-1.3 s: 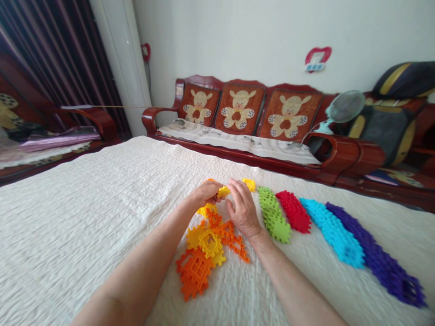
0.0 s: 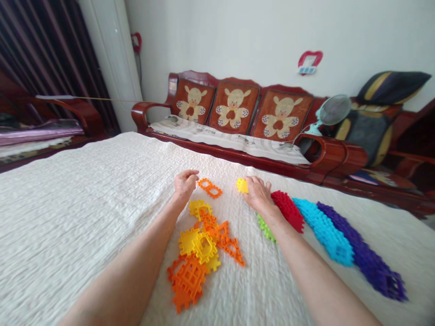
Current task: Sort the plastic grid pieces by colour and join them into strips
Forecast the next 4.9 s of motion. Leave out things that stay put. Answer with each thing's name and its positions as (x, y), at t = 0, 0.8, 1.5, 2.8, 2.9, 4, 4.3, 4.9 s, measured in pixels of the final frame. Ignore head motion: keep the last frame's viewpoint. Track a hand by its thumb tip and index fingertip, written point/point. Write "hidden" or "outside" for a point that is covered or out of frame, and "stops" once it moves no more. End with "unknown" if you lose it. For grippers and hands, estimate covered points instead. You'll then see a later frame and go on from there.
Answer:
yellow open frame piece: (202, 208) (202, 208) (202, 208) (243, 187) stops
right hand: (247, 190)/(244, 180) (248, 192)/(245, 180) (241, 190)/(235, 180) (250, 186)/(249, 184) (254, 187)/(253, 186) (248, 187)/(244, 184) (208, 202)/(202, 196) (206, 205)/(200, 199)

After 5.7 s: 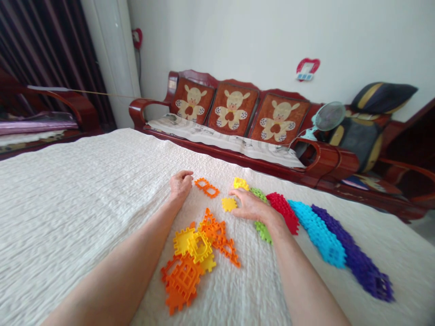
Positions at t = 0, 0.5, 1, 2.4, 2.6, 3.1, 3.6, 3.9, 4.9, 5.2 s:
yellow solid square piece: (230, 204) (240, 186) (239, 189) stops
yellow arch frame piece: (200, 245) (200, 245) (200, 245) (198, 231) (200, 216) (221, 194) (227, 197) (227, 201) (229, 209) (230, 205)
right hand: (235, 211)/(228, 195) (240, 192)/(239, 177) (240, 196)/(239, 182) (203, 248)/(193, 220) (203, 229)/(198, 207) (219, 203)/(220, 185) (229, 206)/(222, 194) (231, 205)/(230, 196) (227, 214)/(231, 208) (230, 210)/(231, 196)

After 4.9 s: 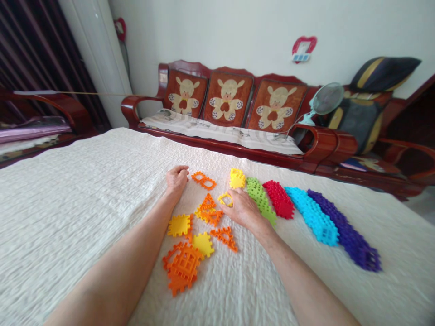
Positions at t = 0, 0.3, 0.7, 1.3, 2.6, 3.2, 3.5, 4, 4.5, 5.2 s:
yellow arch frame piece: (226, 199) (227, 196) (234, 181) hidden hidden hidden hidden hidden hidden hidden
yellow solid square piece: (179, 225) (179, 225) (179, 225) (179, 225) (228, 192) (232, 201) (230, 203) (233, 185) stops
right hand: (224, 205)/(228, 198) (226, 201)/(227, 187) (237, 187)/(234, 173) (225, 189)/(219, 179) (233, 193)/(232, 192) (232, 205)/(231, 193) (229, 208)/(231, 199) (236, 192)/(232, 176) (237, 191)/(231, 177) (212, 212)/(203, 198)

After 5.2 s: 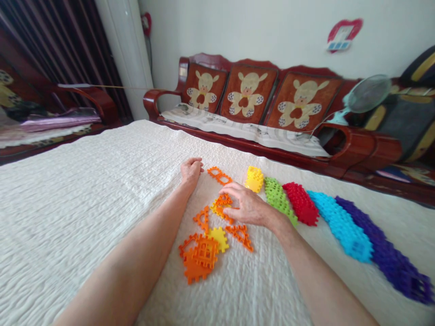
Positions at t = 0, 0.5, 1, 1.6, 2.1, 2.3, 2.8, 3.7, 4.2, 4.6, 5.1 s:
yellow window grid piece: (217, 207) (217, 207) (217, 207) (217, 207) (217, 207) (217, 207) (217, 207) (217, 207) (227, 204) (222, 191) (231, 208)
orange two-hole rectangular piece: (220, 176) (220, 176) (220, 175) (225, 185) (229, 189) stops
orange triangle piece: (228, 215) (229, 202) (230, 201) (230, 203) (230, 203) (230, 203) (230, 203) (230, 203) (230, 203) hidden hidden
orange triangle piece: (224, 201) (223, 199) (223, 196) (223, 196) (215, 193) (214, 196) (213, 195) (213, 194) (217, 191) (217, 186) (217, 187)
left hand: (199, 165)/(202, 160) (199, 165)/(202, 160) (210, 169)/(215, 162) (220, 184)/(226, 181) (210, 197)/(217, 194) (209, 204)/(218, 202) (210, 206)/(217, 203) (210, 204)/(213, 200) (224, 212)/(221, 198) (216, 198)/(216, 199) (227, 205)/(222, 210)
right hand: (228, 208)/(219, 194) (232, 207)/(221, 194) (238, 206)/(231, 199) (238, 223)/(232, 211) (241, 223)/(232, 219) (243, 231)/(233, 226) (242, 240)/(235, 236) (252, 239)/(243, 233) (252, 240)/(243, 233) (250, 240)/(241, 234) (256, 238)/(248, 226)

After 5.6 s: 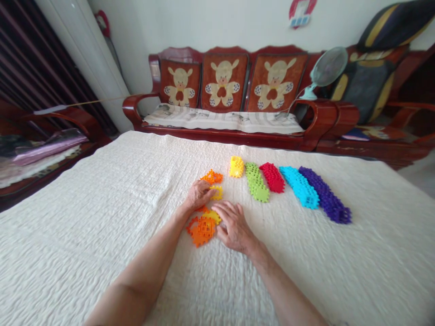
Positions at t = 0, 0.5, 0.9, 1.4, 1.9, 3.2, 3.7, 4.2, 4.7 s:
yellow solid square piece: (213, 216) (215, 215) (234, 197) (235, 201) (234, 201) (234, 174) hidden hidden hidden
yellow window grid piece: (216, 193) (216, 193) (216, 193) (216, 193) (216, 193) (216, 193) (231, 180) (232, 176) (233, 174)
left hand: (215, 190)/(212, 193) (215, 190)/(212, 194) (220, 191)/(218, 196) (213, 186)/(216, 187) (211, 186)/(216, 180) stops
right hand: (221, 227)/(212, 208) (220, 223)/(213, 207) (237, 204)/(238, 193) (237, 207)/(237, 194) (238, 207)/(234, 197) (224, 203)/(218, 191) (237, 187)/(234, 175) (236, 182)/(233, 173) (239, 179)/(235, 175)

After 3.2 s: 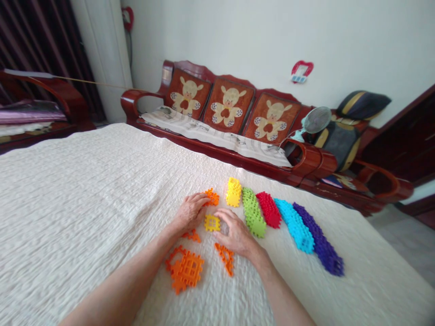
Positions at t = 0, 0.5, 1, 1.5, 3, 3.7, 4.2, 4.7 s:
yellow window grid piece: (213, 223) (232, 206) (232, 201) stops
orange triangle piece: (226, 257) (226, 257) (226, 257) (226, 257) (226, 257) (226, 257) (226, 257) (227, 229)
orange triangle piece: hidden hidden hidden hidden (210, 210) (219, 209) (213, 223) (214, 225)
left hand: (204, 207)/(212, 201) (203, 208)/(211, 202) (202, 209)/(211, 202) (203, 208)/(211, 202) (200, 204)/(206, 202) (200, 204)/(206, 202) (199, 204)/(206, 202) (194, 199)/(202, 196)
right hand: (218, 232)/(213, 216) (234, 214)/(233, 200) (233, 207)/(231, 197) (237, 204)/(233, 199) (217, 215)/(209, 206) (226, 207)/(219, 203) (219, 215)/(213, 209) (229, 234)/(220, 220)

